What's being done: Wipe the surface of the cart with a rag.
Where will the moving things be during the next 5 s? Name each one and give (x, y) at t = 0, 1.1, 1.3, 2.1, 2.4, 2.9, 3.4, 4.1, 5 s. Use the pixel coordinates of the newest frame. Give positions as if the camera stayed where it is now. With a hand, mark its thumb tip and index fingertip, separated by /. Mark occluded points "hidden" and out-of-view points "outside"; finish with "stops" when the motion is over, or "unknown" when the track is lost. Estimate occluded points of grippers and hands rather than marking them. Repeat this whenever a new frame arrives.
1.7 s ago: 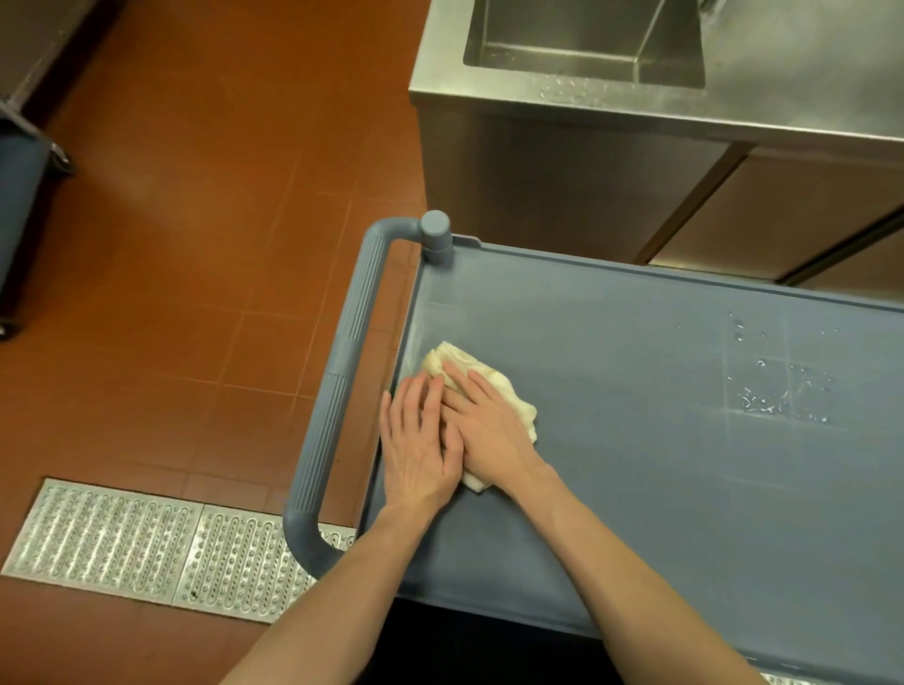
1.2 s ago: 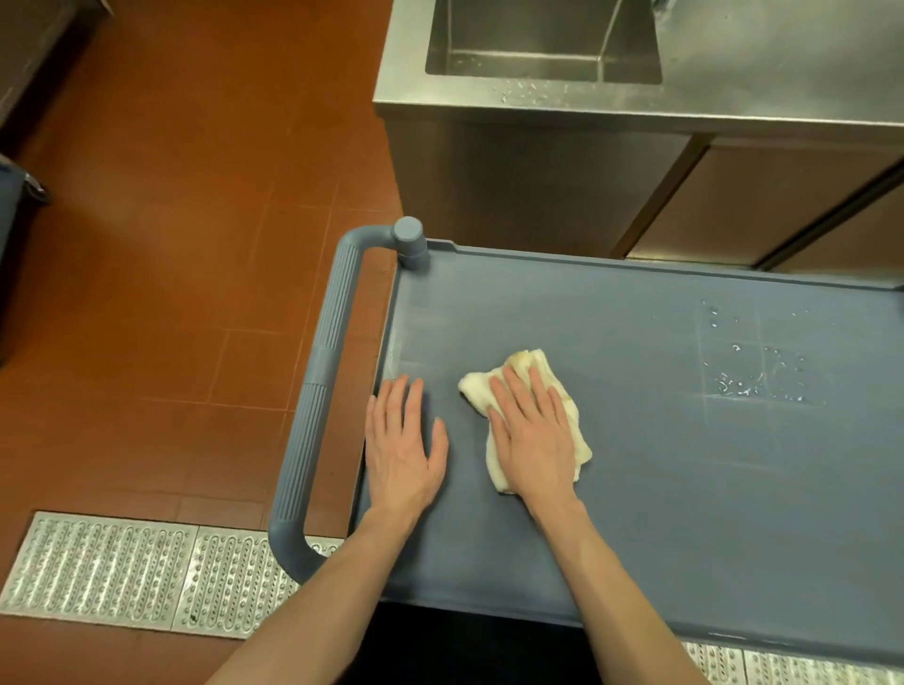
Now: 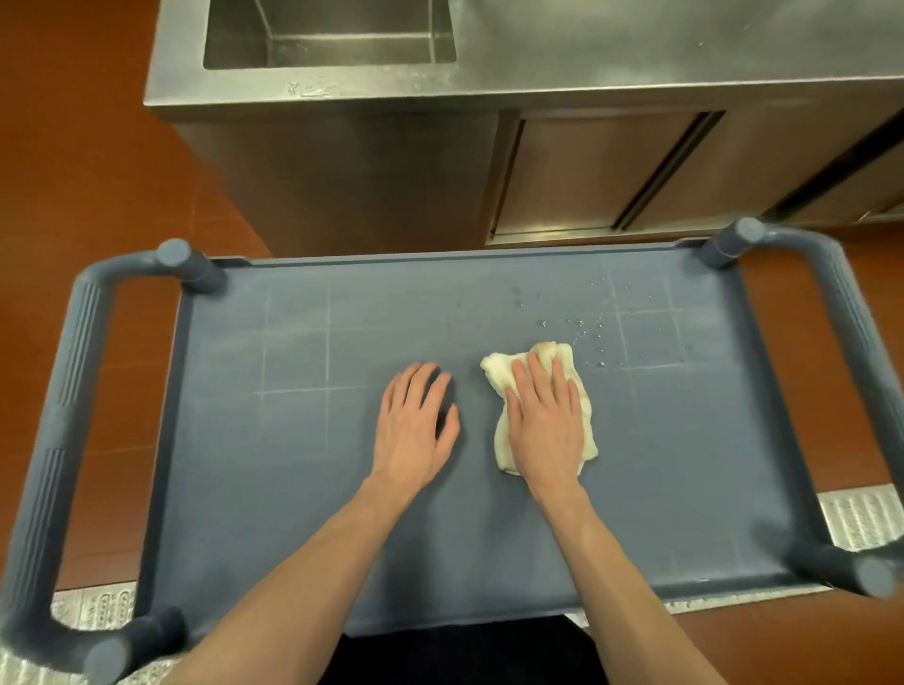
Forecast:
cream-white rag: (542, 407) (734, 391) (719, 386) (538, 375) (505, 377) (475, 380) (336, 382) (280, 413) (265, 399)
left hand: (446, 407)/(440, 379) (484, 395)/(475, 365) (485, 395)/(474, 365) (451, 395)/(452, 355) (412, 401)/(409, 370) (281, 421)/(280, 384) (236, 413)/(213, 375) (205, 413)/(188, 381) (208, 413)/(197, 380)
right hand: (520, 392)/(524, 368) (719, 368)/(729, 352) (702, 362)/(709, 345) (514, 360)/(522, 331) (478, 364)/(487, 336) (449, 362)/(461, 336) (306, 374)/(315, 344) (242, 422)/(236, 390) (229, 421)/(207, 395)

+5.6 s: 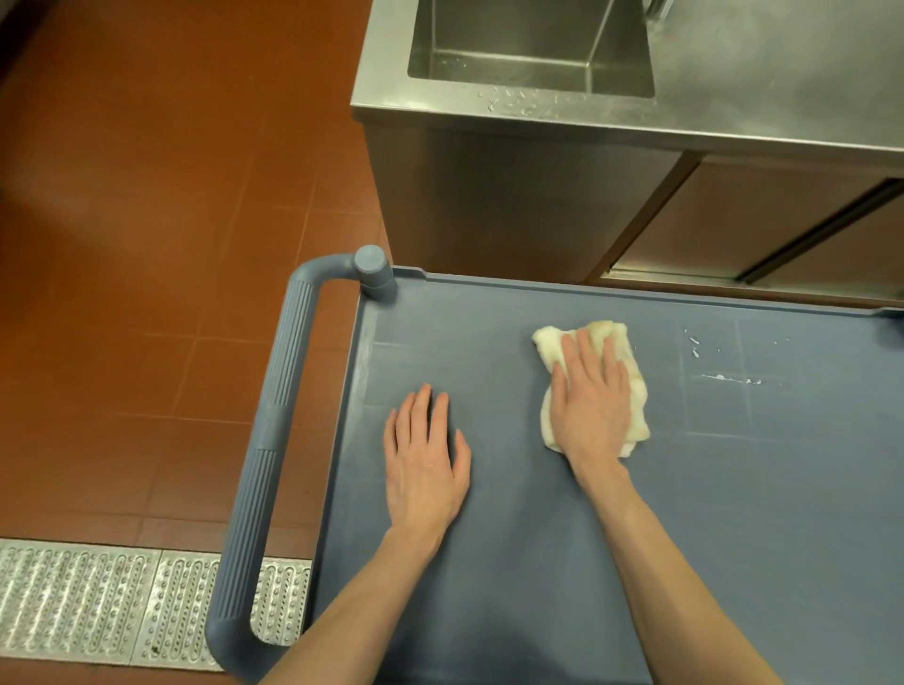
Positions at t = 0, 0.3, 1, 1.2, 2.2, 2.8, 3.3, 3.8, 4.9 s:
cream-white rag: (592, 388) (460, 359) (625, 397) (610, 388) (445, 365) (624, 373) (683, 397) (779, 451) (857, 398)
left hand: (451, 435)/(436, 400) (441, 431)/(427, 400) (438, 398)/(412, 373) (440, 388)/(417, 358) (401, 372)/(384, 340) (411, 380)/(392, 353) (566, 381)/(560, 355) (629, 381)/(618, 352) (626, 377)/(616, 348)
right hand: (563, 369)/(568, 343) (431, 362)/(424, 335) (601, 376)/(606, 354) (586, 369)/(594, 344) (410, 380)/(391, 356) (593, 361)/(585, 337) (655, 389)/(642, 362) (748, 437)/(736, 405) (837, 378)/(831, 357)

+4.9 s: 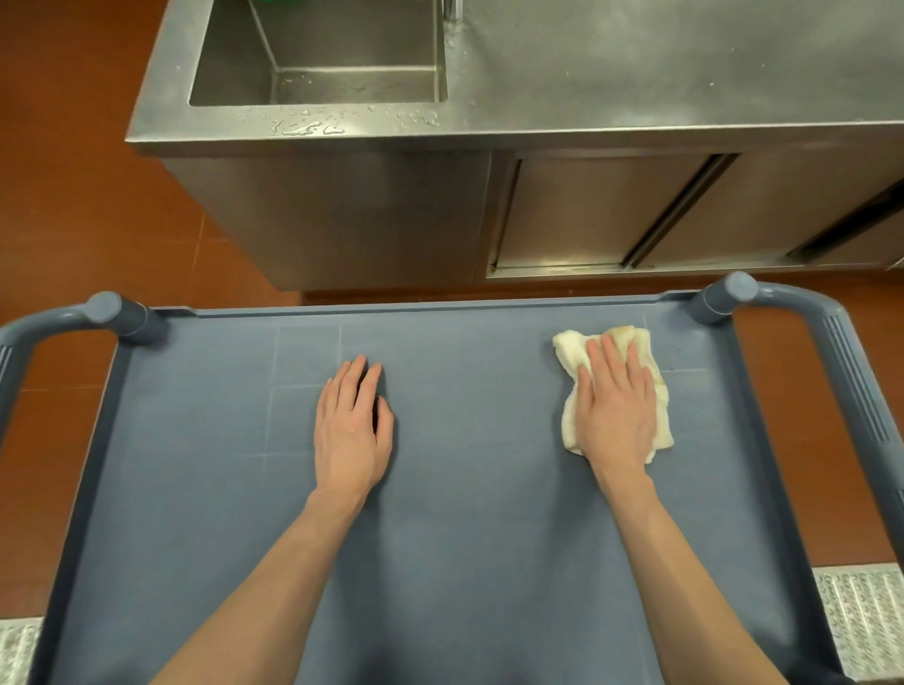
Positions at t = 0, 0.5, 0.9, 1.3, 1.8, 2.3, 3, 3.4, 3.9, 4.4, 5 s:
cream-white rag: (614, 391) (532, 423) (556, 407) (627, 375) (677, 388) (606, 364) (694, 432) (695, 367) (554, 345) (570, 347) (399, 344)
left hand: (374, 400)/(370, 370) (413, 404)/(406, 376) (488, 391)/(485, 356) (493, 394)/(485, 358) (495, 395)/(484, 358) (489, 391)/(477, 355) (492, 396)/(483, 361) (487, 387)/(479, 356) (485, 379)/(475, 352) (349, 399)/(342, 368) (311, 405)/(309, 364)
right hand: (591, 373)/(596, 350) (505, 415)/(504, 382) (526, 397)/(527, 363) (601, 360)/(600, 334) (653, 366)/(662, 343) (578, 351)/(578, 324) (677, 404)/(682, 383) (674, 336)/(677, 323) (524, 332)/(527, 307) (552, 324)/(553, 314) (372, 327)/(388, 306)

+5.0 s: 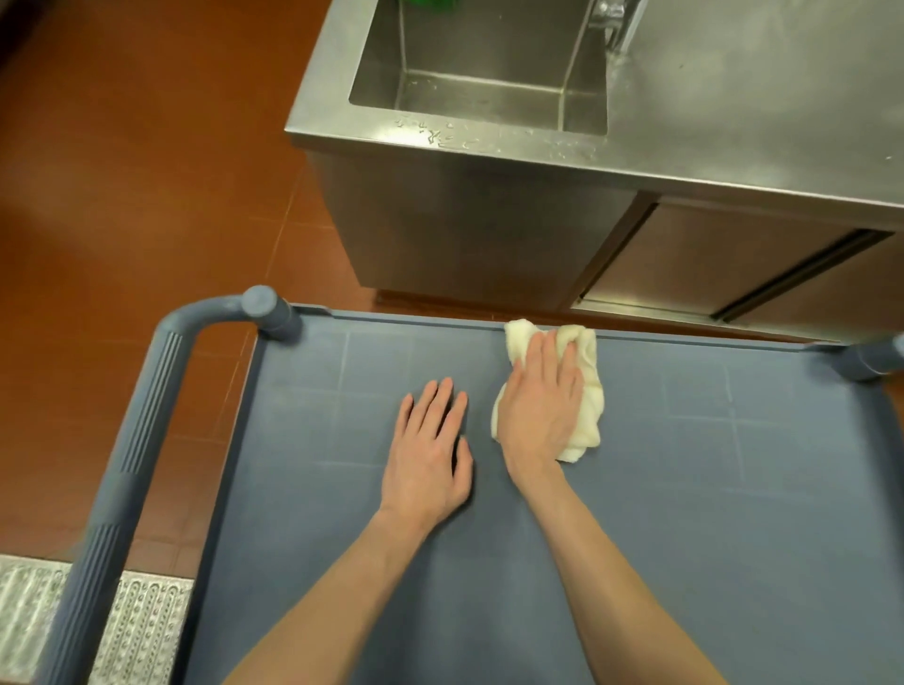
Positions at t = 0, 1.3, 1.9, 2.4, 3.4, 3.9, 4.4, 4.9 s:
cream-white rag: (549, 388) (369, 361) (483, 402) (456, 436) (593, 656) outside outside hidden
left hand: (458, 439)/(456, 395) (319, 426)/(315, 405) (324, 429)/(315, 406) (389, 405)/(399, 401) (576, 580)/(557, 528) outside outside unknown
right hand: (526, 367)/(539, 345) (334, 361)/(331, 340) (461, 381)/(455, 367) (519, 391)/(462, 381) (718, 671)/(712, 649) outside unknown

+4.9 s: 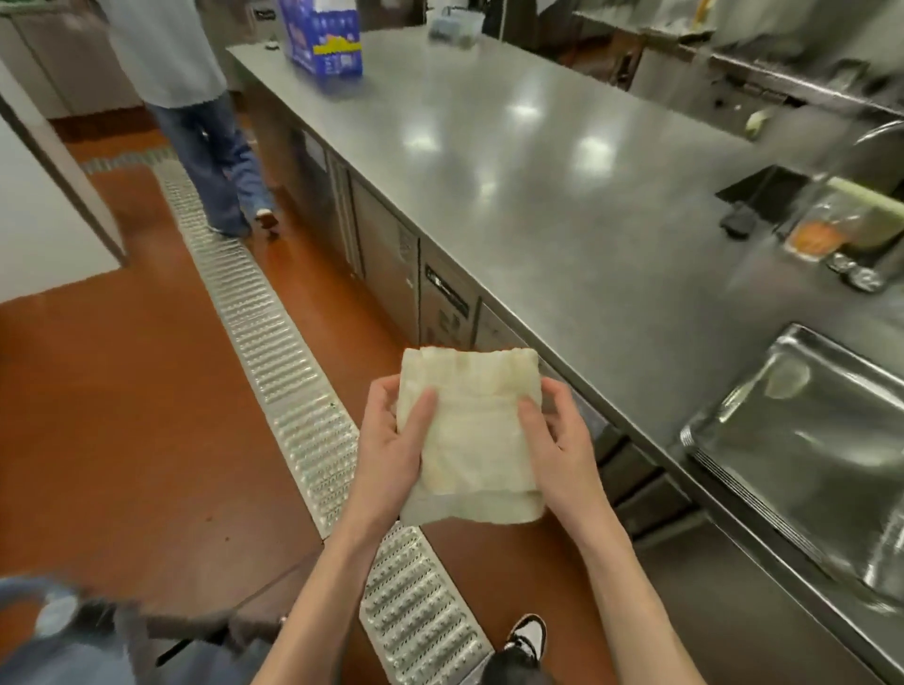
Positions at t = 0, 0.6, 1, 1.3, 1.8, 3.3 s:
cream-white rag: (472, 434) (751, 389) outside outside outside outside
left hand: (432, 391)/(421, 384) (728, 341)/(714, 332) outside outside outside outside
right hand: (521, 398)/(521, 379) (817, 380)/(816, 365) outside outside outside outside

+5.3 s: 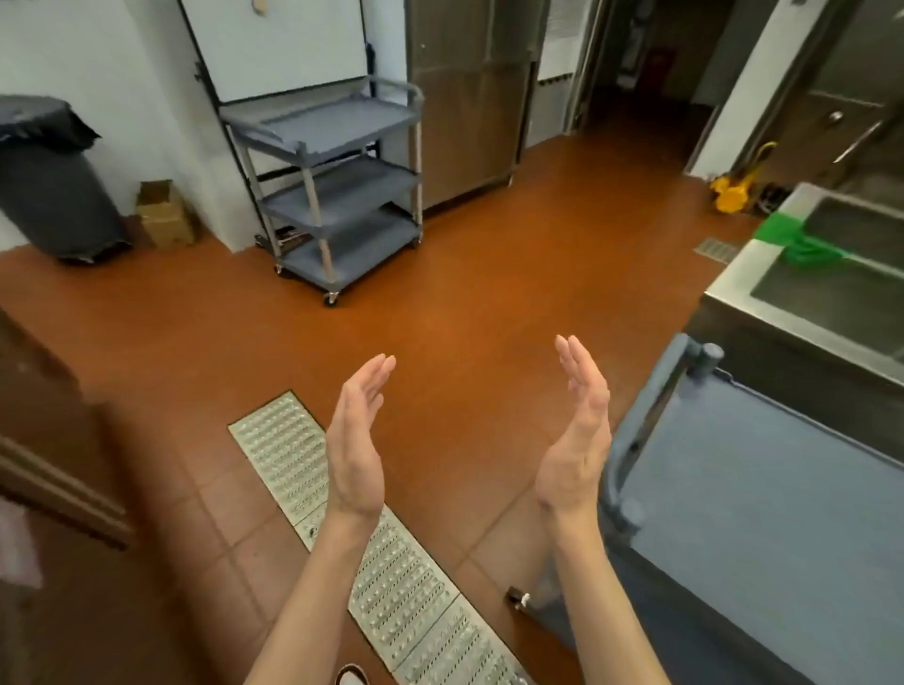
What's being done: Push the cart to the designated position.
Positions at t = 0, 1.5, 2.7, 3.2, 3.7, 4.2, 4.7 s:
blue-gray utility cart: (791, 544) (791, 544) (886, 532) outside outside outside outside
left hand: (352, 386)/(384, 356) (687, 269)/(709, 283) (695, 378)/(673, 365) (718, 390)/(694, 370) (799, 418)/(767, 409) (878, 448)/(836, 428) outside
right hand: (608, 387)/(578, 343) (828, 373)/(831, 387) (669, 413)/(623, 423) (691, 445)/(651, 437) (785, 487)/(737, 503) (855, 537)/(807, 531) outside

